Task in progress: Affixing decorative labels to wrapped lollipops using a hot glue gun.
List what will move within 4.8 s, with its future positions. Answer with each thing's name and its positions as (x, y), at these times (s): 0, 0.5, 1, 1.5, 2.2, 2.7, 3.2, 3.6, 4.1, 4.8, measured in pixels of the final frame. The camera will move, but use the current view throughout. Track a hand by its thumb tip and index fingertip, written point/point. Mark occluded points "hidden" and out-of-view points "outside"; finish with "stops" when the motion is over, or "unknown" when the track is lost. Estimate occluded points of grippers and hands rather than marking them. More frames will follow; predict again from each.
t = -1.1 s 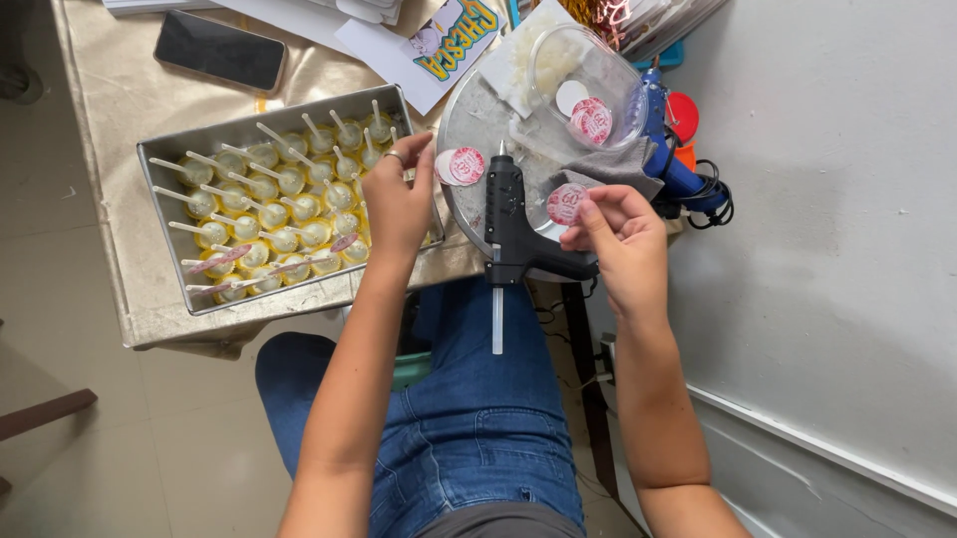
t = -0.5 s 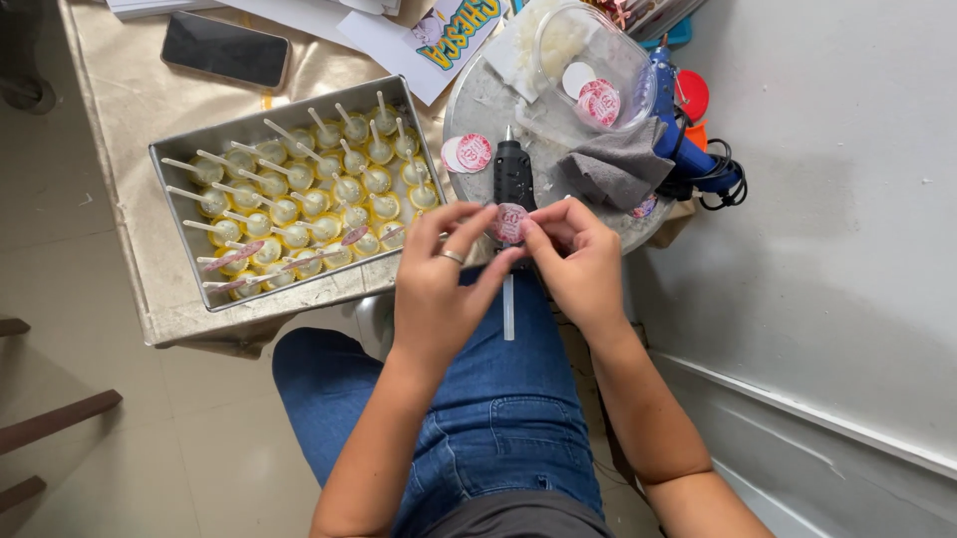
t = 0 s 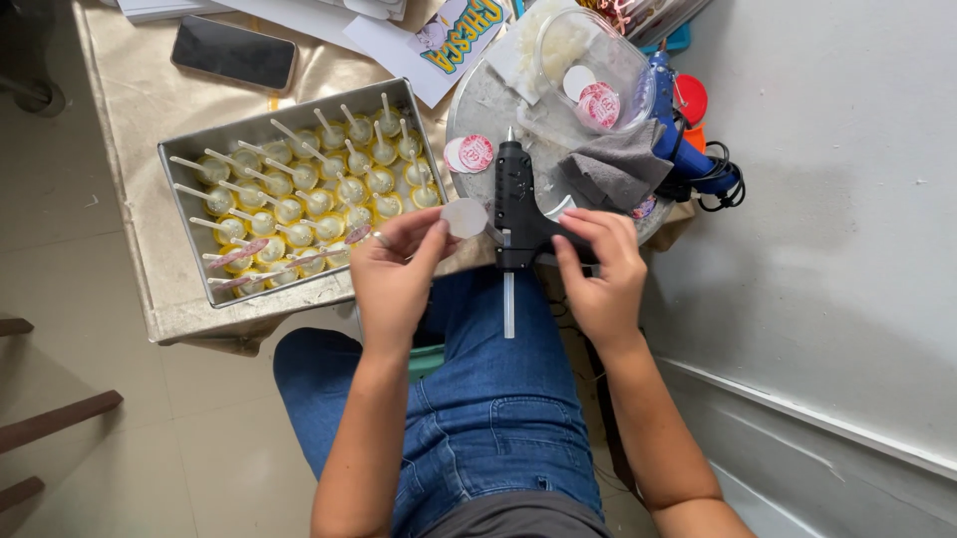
round pink and white paper label: (464, 218) (451, 258) (455, 277) (467, 281) (487, 291) (571, 311) (552, 325) (387, 325) (408, 364) (456, 291)
left hand: (440, 227)/(443, 211) (435, 269)/(429, 264) (437, 283)/(431, 277) (443, 289)/(439, 280) (463, 299)/(460, 283) (559, 304)/(562, 301) (532, 321)/(536, 315) (373, 336)/(374, 329) (397, 370)/(395, 362) (438, 312)/(442, 287)
right hand: (551, 240)/(559, 223) (574, 272)/(551, 215) (597, 257)/(568, 207) (592, 265)/(565, 211) (671, 352)/(739, 319) outside (798, 379)/(911, 397) (555, 358)/(594, 326) (425, 362)/(416, 345) (474, 291)/(468, 280)

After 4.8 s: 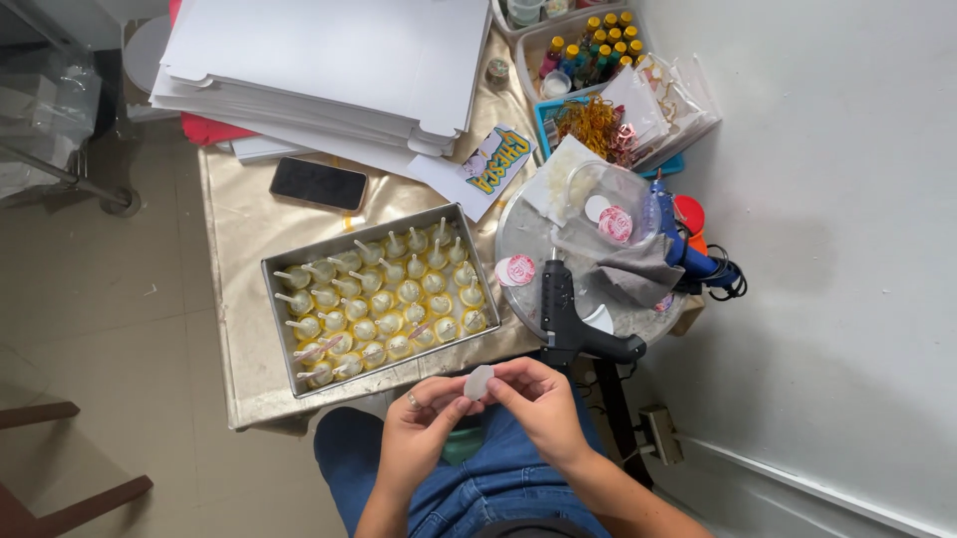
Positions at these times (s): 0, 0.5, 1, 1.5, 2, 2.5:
round pink and white paper label: (480, 383) (479, 390) (473, 418) (475, 415) (469, 425) (481, 439)
left hand: (464, 402)/(467, 379) (462, 410)/(467, 390) (455, 447)/(461, 429) (461, 439)/(463, 425) (454, 437)/(455, 424) (469, 448)/(462, 420)
right hand: (496, 383)/(490, 373) (486, 398)/(483, 379) (470, 432)/(470, 419) (472, 433)/(466, 407) (489, 435)/(483, 419) (495, 453)/(493, 452)

